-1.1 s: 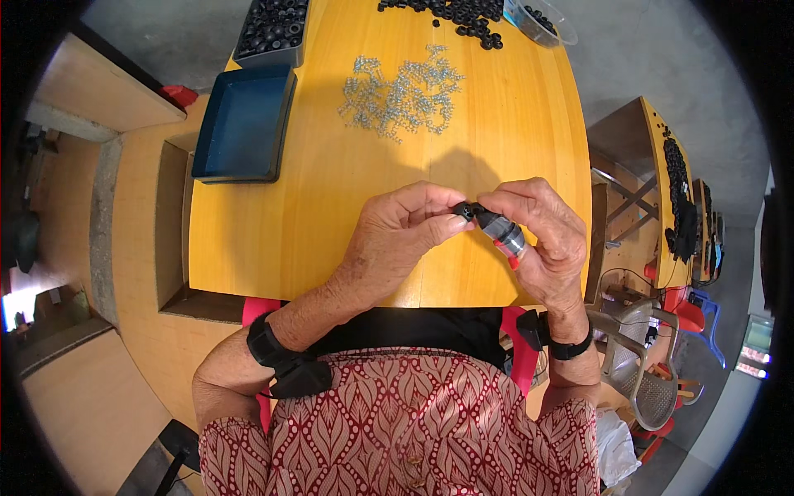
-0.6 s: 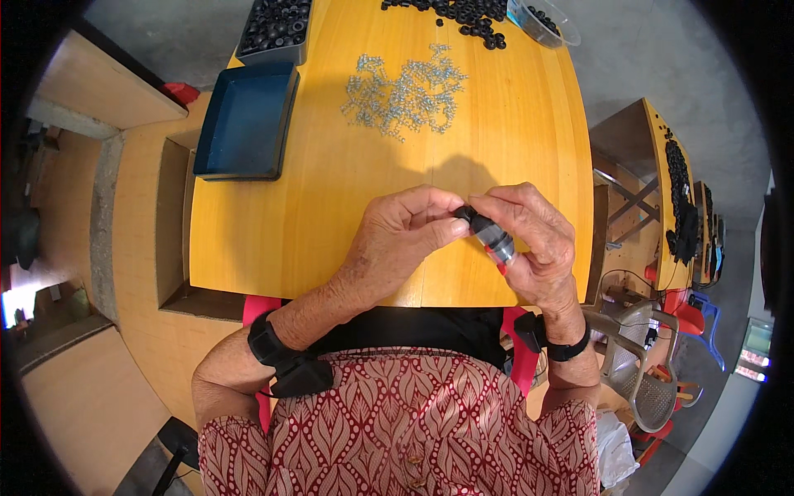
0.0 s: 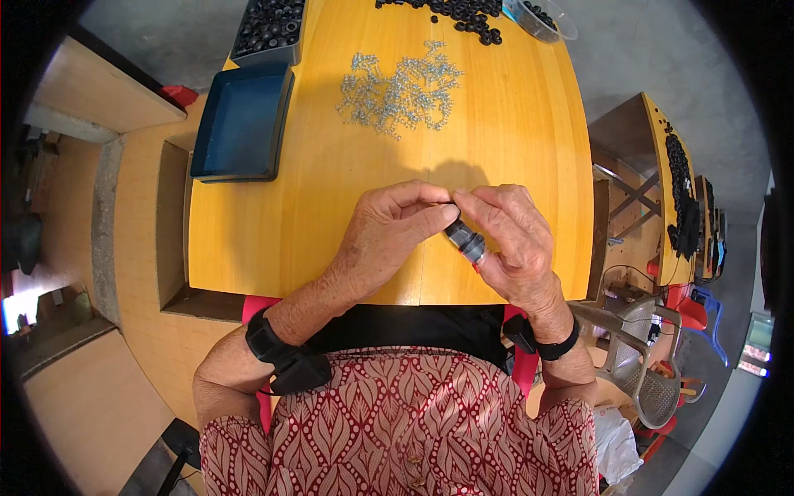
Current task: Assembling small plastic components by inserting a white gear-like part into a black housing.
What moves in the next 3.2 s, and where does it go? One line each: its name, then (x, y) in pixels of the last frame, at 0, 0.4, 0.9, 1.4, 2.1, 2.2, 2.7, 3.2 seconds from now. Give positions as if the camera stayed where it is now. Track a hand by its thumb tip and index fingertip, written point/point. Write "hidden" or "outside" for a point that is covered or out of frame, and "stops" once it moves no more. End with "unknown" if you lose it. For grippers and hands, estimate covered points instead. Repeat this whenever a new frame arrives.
small black plastic housing: (453, 208) (455, 203) (453, 210) (462, 213) (462, 220) (462, 222) (441, 230) (444, 221)
left hand: (448, 213)/(455, 205) (447, 211)/(454, 204) (446, 216)/(451, 214) (452, 217)/(454, 220) (451, 229)/(453, 226) (452, 230)/(455, 228) (450, 175)/(470, 172) (412, 150)/(447, 154)
right hand: (463, 231)/(463, 194) (463, 228)/(468, 182) (462, 233)/(468, 208) (470, 238)/(480, 216) (465, 236)/(487, 223) (464, 241)/(487, 227) (446, 245)/(460, 228) (442, 233)/(461, 222)

